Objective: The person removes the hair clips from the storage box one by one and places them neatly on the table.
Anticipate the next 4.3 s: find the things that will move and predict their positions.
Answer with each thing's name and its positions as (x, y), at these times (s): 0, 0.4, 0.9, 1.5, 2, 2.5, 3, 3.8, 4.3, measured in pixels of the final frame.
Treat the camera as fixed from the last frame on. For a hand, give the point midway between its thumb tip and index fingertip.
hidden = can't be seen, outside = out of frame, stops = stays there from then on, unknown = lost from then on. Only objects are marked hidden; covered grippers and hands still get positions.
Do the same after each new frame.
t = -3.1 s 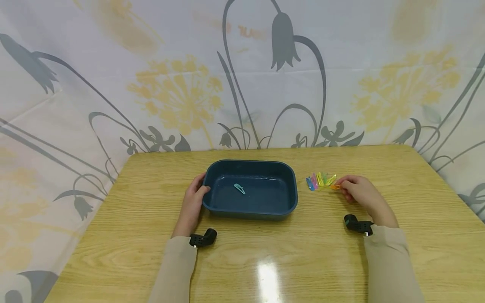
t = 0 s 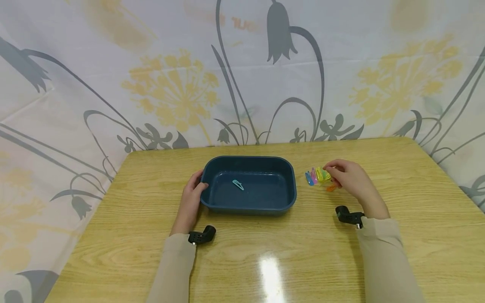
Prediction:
right hand: (326, 167) (323, 166) (313, 167) (303, 168) (294, 168) (283, 166) (268, 162) (251, 171) (246, 179)

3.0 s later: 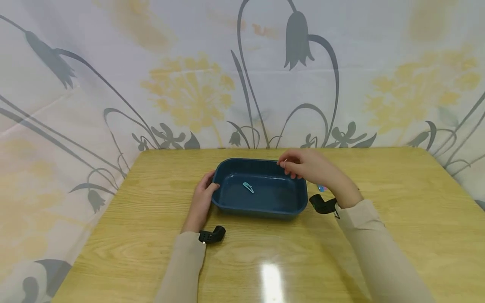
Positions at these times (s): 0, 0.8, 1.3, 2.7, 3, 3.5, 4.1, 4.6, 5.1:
light blue hair clip: (248, 187) (248, 187) (248, 187) (244, 190) (244, 191) (246, 189) (253, 183) (263, 183) (276, 187)
right hand: (281, 165) (262, 174) (257, 181) (249, 190) (251, 191) (253, 189) (259, 183) (270, 185) (283, 190)

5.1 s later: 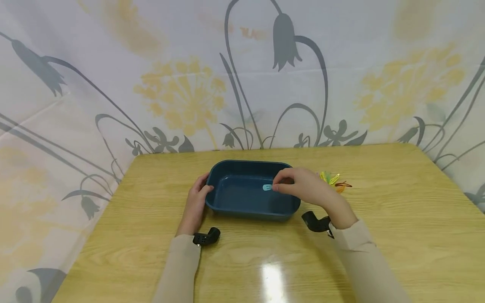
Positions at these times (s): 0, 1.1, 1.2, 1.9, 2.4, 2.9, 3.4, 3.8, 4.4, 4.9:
light blue hair clip: (269, 187) (290, 181) (291, 180) (303, 176) (308, 180) (311, 186) (314, 188) (317, 190) stops
right hand: (275, 189) (296, 182) (297, 181) (309, 178) (317, 182) (320, 188) (321, 188) (326, 191) stops

